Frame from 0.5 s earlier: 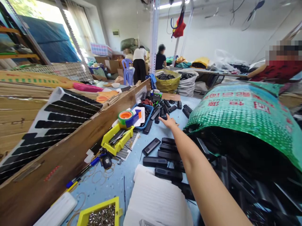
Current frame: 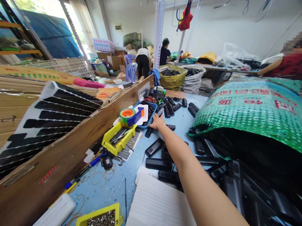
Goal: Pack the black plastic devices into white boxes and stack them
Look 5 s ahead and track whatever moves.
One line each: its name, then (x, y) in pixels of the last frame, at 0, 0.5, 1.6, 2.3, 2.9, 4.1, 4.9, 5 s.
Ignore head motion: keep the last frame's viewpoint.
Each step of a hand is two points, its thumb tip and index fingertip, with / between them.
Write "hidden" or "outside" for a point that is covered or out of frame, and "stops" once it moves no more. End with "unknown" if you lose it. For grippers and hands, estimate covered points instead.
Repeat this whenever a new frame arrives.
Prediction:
black plastic device: (173, 121) (180, 131) (190, 145) stops

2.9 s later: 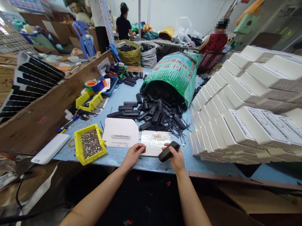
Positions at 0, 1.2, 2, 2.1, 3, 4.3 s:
black plastic device: (169, 151) (163, 144) (160, 152) (160, 154) (161, 145) (164, 141)
left hand: (145, 147)/(148, 148) (151, 151)/(145, 152) (84, 105)/(76, 97) (88, 119)/(86, 113) (116, 141)/(117, 141) (151, 148)/(146, 149)
right hand: (167, 145)/(167, 144) (168, 137)/(170, 138) (159, 144)/(163, 144) (159, 145)/(162, 145) (156, 142)/(159, 141) (169, 134)/(170, 136)

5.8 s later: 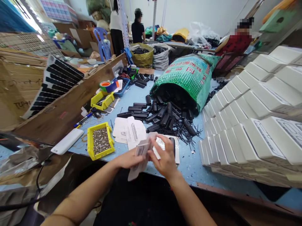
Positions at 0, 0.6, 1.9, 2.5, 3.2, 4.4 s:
black plastic device: (173, 144) (173, 144) (152, 158) hidden hidden (181, 135)
white cardboard box: (141, 156) (148, 167) (149, 158) (149, 154) (151, 152) (138, 131)
left hand: (147, 156)/(151, 156) (153, 177)/(156, 155) (151, 167)/(148, 149) (150, 161)/(147, 142) (152, 161)/(149, 143) (150, 143)/(150, 137)
right hand: (152, 151)/(152, 141) (158, 156)/(152, 149) (171, 144)/(168, 144) (159, 151)/(157, 147) (159, 148)/(160, 145) (183, 137)/(177, 137)

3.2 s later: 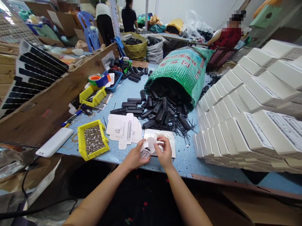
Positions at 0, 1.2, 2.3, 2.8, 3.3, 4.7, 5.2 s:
black plastic device: hidden (178, 130) (181, 151) (182, 151) (184, 150) (184, 149) (176, 142)
white cardboard box: (148, 149) (134, 128) (134, 128) (134, 128) (134, 128) (132, 130) (139, 135)
left hand: (148, 157)/(145, 140) (146, 139)/(146, 133) (164, 157)/(162, 163) (165, 157)/(164, 161) (164, 154)/(165, 158) (148, 145)/(150, 136) (138, 142)/(138, 132)
right hand: (156, 144)/(156, 141) (179, 132)/(173, 132) (178, 145)/(178, 144) (182, 146)/(181, 145) (184, 146)/(183, 144) (180, 142)/(181, 143) (180, 135)/(181, 131)

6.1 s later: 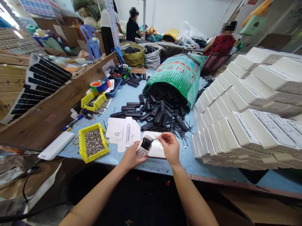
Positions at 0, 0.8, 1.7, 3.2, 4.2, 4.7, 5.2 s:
white cardboard box: (143, 148) (136, 151) (145, 150) (195, 151) hidden hidden hidden
black plastic device: hidden hidden hidden hidden (160, 137) (164, 143) (164, 143)
left hand: (145, 156)/(141, 144) (140, 158)/(138, 147) (146, 158)/(142, 138) (125, 144)/(120, 129) (133, 149)/(134, 148) (150, 150)/(146, 147) (151, 152)/(144, 151)
right hand: (160, 137)/(164, 132) (143, 144)/(141, 138) (143, 151)/(142, 145) (189, 163)/(202, 143) (162, 134)/(160, 129) (171, 139)/(169, 138) (171, 138)/(169, 138)

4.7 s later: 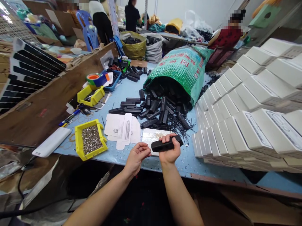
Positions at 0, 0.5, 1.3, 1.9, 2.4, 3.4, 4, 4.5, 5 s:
black plastic device: (167, 144) (166, 143) (155, 144) (159, 139) stops
white cardboard box: (123, 129) (123, 129) (124, 128) (128, 136) (131, 168) (139, 161) (145, 160) (144, 163) (138, 163)
left hand: (151, 149)/(147, 146) (152, 151)/(144, 150) (133, 138)/(124, 129) (121, 140)/(123, 134) (142, 163)/(145, 160) (146, 163)/(144, 144) (149, 167)/(146, 145) (150, 167)/(145, 149) (145, 167)/(138, 137)
right hand: (174, 138)/(171, 137) (174, 138)/(171, 137) (155, 142)/(157, 143) (146, 145)/(144, 140) (142, 155)/(141, 145) (147, 156)/(142, 144) (155, 142)/(151, 146) (149, 160)/(142, 148) (144, 156)/(139, 150)

